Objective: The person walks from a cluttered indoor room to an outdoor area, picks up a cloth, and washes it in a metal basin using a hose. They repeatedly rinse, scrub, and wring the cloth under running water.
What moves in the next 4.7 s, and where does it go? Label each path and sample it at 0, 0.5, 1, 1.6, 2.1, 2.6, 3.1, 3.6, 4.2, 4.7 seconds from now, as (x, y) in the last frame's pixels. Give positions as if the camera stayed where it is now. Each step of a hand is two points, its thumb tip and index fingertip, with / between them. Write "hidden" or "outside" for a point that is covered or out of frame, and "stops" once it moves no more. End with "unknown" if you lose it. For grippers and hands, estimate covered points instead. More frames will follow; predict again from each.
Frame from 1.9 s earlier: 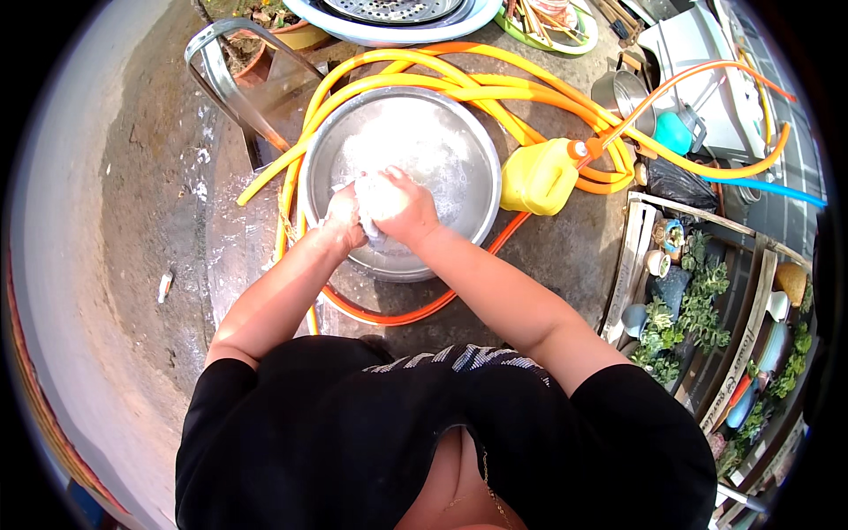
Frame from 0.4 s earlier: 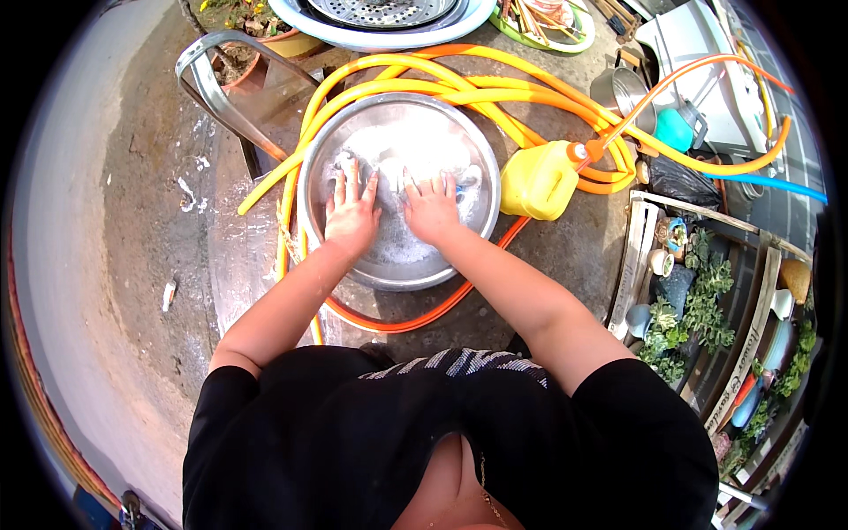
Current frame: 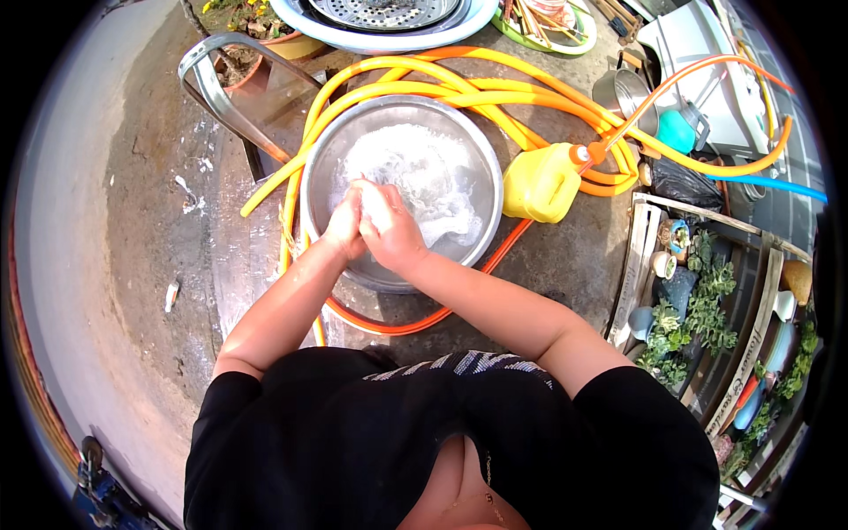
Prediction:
white and blue patterned cloth: (371, 203) (372, 209) (394, 188) (381, 208) (390, 181) (393, 194) (380, 230) (405, 184) (358, 205) (386, 202)
left hand: (356, 179)/(377, 183) (361, 191)/(374, 201) (372, 218)/(386, 187) (366, 179)/(382, 184) (350, 174)/(352, 169) (371, 206)/(370, 179) (376, 191)/(395, 186) (380, 190)/(373, 168) (353, 165)/(384, 168) (374, 179)/(390, 190)
right hand: (366, 215)/(361, 184) (340, 240)/(345, 230) (409, 209)/(409, 188) (384, 190)/(397, 179) (429, 169)/(440, 159) (422, 203)/(404, 180) (376, 196)/(384, 189) (435, 166)/(449, 149) (356, 211)/(366, 174) (383, 155)/(379, 153)

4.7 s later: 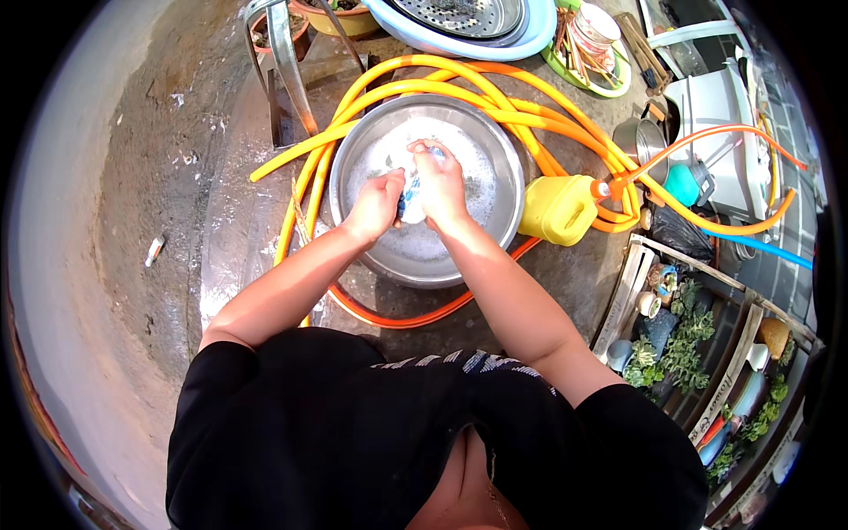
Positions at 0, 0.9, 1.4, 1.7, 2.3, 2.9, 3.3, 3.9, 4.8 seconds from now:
white and blue patterned cloth: (409, 196) (490, 278) (555, 270) (661, 140) (630, 1) (492, 263) (456, 192) (400, 161) (400, 192)
round metal basin: (427, 189) (432, 189) (461, 178) (548, 56) outside (413, 182) (411, 189) stops
orange water hose: (444, 311) (446, 307) (469, 302) (466, 279) (450, 267) (428, 292) (444, 291) (458, 292) (451, 299)
left hand: (402, 171)/(413, 186) (336, 296)/(308, 286) (365, 291)/(358, 270) (399, 216)/(411, 190) (398, 154)/(417, 149) (381, 219)/(390, 232) (396, 224)/(404, 238) (370, 192)/(358, 166) (392, 167)/(409, 173)
right hand: (417, 150)/(413, 147) (499, 241)/(495, 235) (571, 221)/(563, 204) (676, 80)/(667, 73) outside (503, 219)/(500, 224) (468, 166)/(473, 162) (421, 163)/(426, 135) (422, 170)/(433, 181)

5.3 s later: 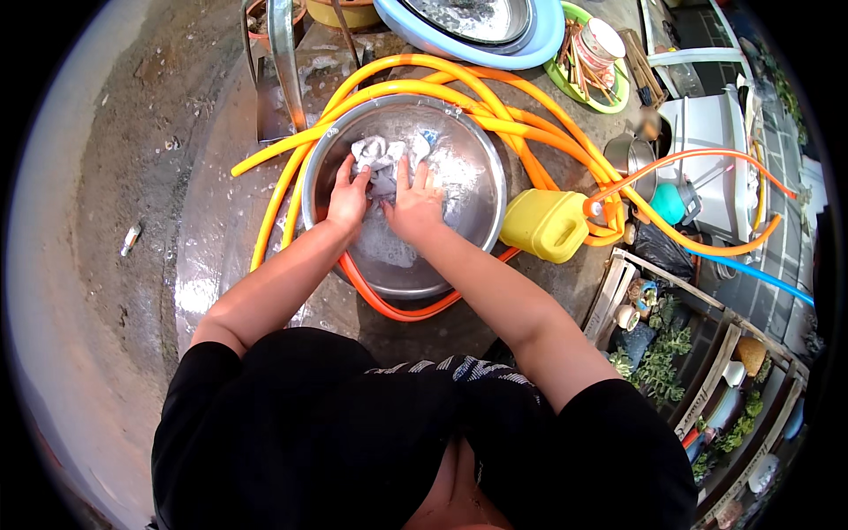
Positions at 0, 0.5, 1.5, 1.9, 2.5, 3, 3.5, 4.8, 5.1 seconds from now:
white and blue patterned cloth: (387, 162) (393, 165) (378, 224) (384, 196) (375, 223) (401, 195) (357, 200) (390, 177) (350, 201)
left hand: (369, 167)/(353, 157) (368, 184)/(352, 158) (365, 163)/(381, 179) (364, 176)/(363, 168) (357, 167)/(372, 182) (370, 165)/(364, 165) (354, 164)/(364, 174) (357, 170)/(358, 169) (367, 172)/(380, 184)
right hand: (389, 205)/(410, 166) (409, 181)/(420, 137) (378, 197)/(387, 191) (403, 204)/(411, 183) (368, 180)/(379, 184) (428, 167)/(438, 169) (348, 218)/(357, 204) (416, 173)/(426, 153) (342, 218)/(349, 211)

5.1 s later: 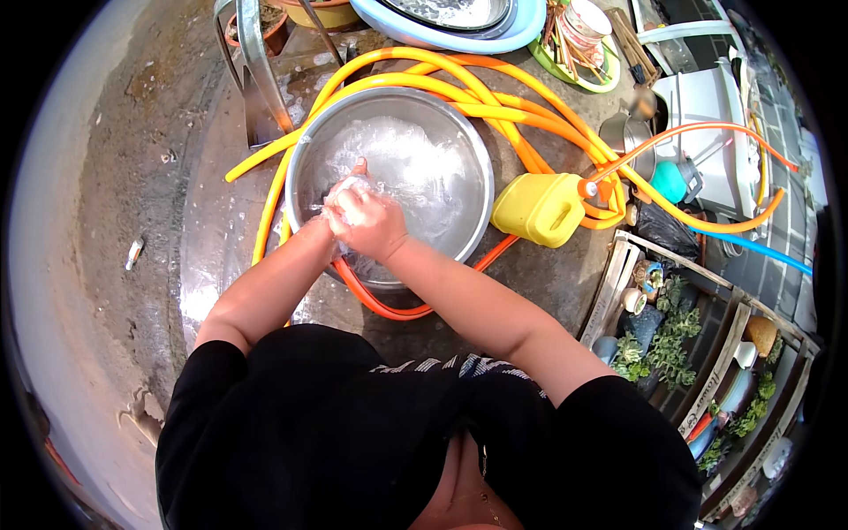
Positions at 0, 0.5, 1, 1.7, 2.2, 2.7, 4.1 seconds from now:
white and blue patterned cloth: (344, 196) (374, 185) (387, 170) (390, 193) (388, 161) (375, 190) (382, 176)
orange water hose: (424, 310) (424, 310) (424, 310) (424, 310) (424, 310) (424, 310) (446, 290)
left hand: (360, 167)/(374, 178) (354, 152)/(367, 164) (357, 164)/(362, 173) (367, 157)/(382, 167) (360, 157)/(375, 168) (362, 160)/(377, 164) (357, 153)/(351, 132)
right hand: (335, 213)/(343, 206) (386, 161)/(397, 166) (402, 171)/(411, 140) (407, 158)/(413, 173) (396, 176)/(415, 147) (391, 164)/(399, 164) (346, 284)/(353, 262)

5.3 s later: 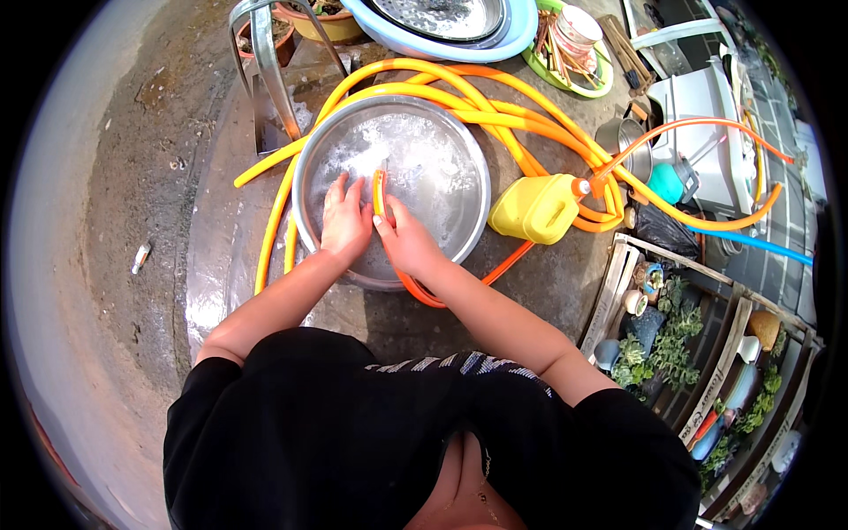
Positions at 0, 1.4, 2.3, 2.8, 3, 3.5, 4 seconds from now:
white and blue patterned cloth: (355, 188) (379, 192) (359, 196) (329, 227) (300, 246) (328, 298) (340, 312)
round metal basin: (391, 191) (391, 191) (391, 191) (393, 193) (389, 192) (392, 188) (439, 140)
orange water hose: (437, 303) (432, 316) (432, 316) (432, 316) (432, 316) (432, 316) (449, 330)
left hand: (368, 206)/(358, 180) (357, 183)/(337, 166) (354, 167)/(374, 169) (322, 179)/(336, 191) (285, 207)/(295, 211) (325, 271)/(308, 271) (351, 316)/(329, 303)
right hand: (379, 218)/(384, 198) (404, 194)/(413, 170) (351, 200)/(359, 179) (465, 211)/(498, 179) (478, 207)/(491, 185) (460, 169)/(462, 148) (532, 182)/(530, 174)

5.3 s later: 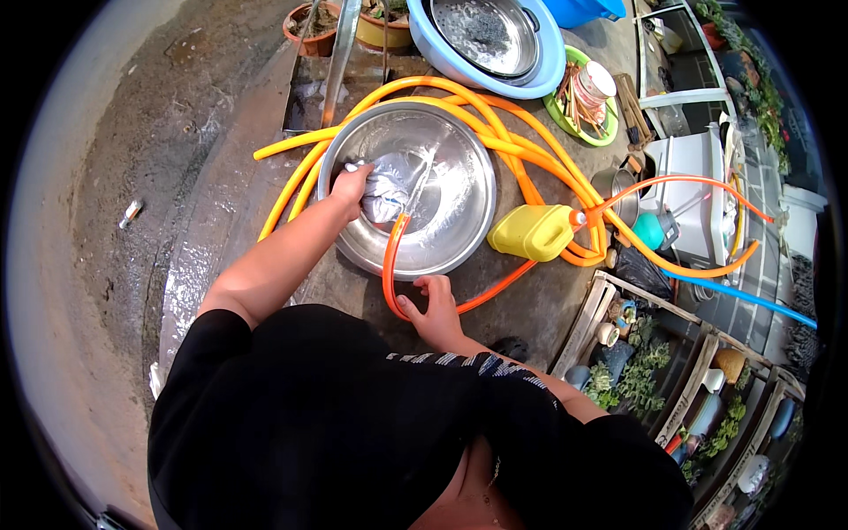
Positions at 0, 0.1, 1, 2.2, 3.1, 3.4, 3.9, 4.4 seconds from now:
white and blue patterned cloth: (383, 189) (387, 187) (383, 184) (393, 187) (403, 174) stops
orange water hose: (466, 306) (458, 309) (448, 315) (465, 280) (465, 278) (455, 293) (456, 291) (455, 286)
left hand: (374, 164)/(375, 171) (380, 164)/(365, 165) (332, 170)/(326, 141) (396, 178)/(403, 168) (410, 216)/(412, 240) (401, 235)/(402, 258) (389, 246)/(389, 269) (387, 243)/(389, 265)
right hand: (404, 299)/(423, 286) (392, 311)/(410, 295) (445, 327)/(445, 315) (461, 292)/(457, 284) (510, 199)/(511, 201) (600, 170)/(599, 193) (586, 168)/(579, 189) (610, 172)/(595, 193)

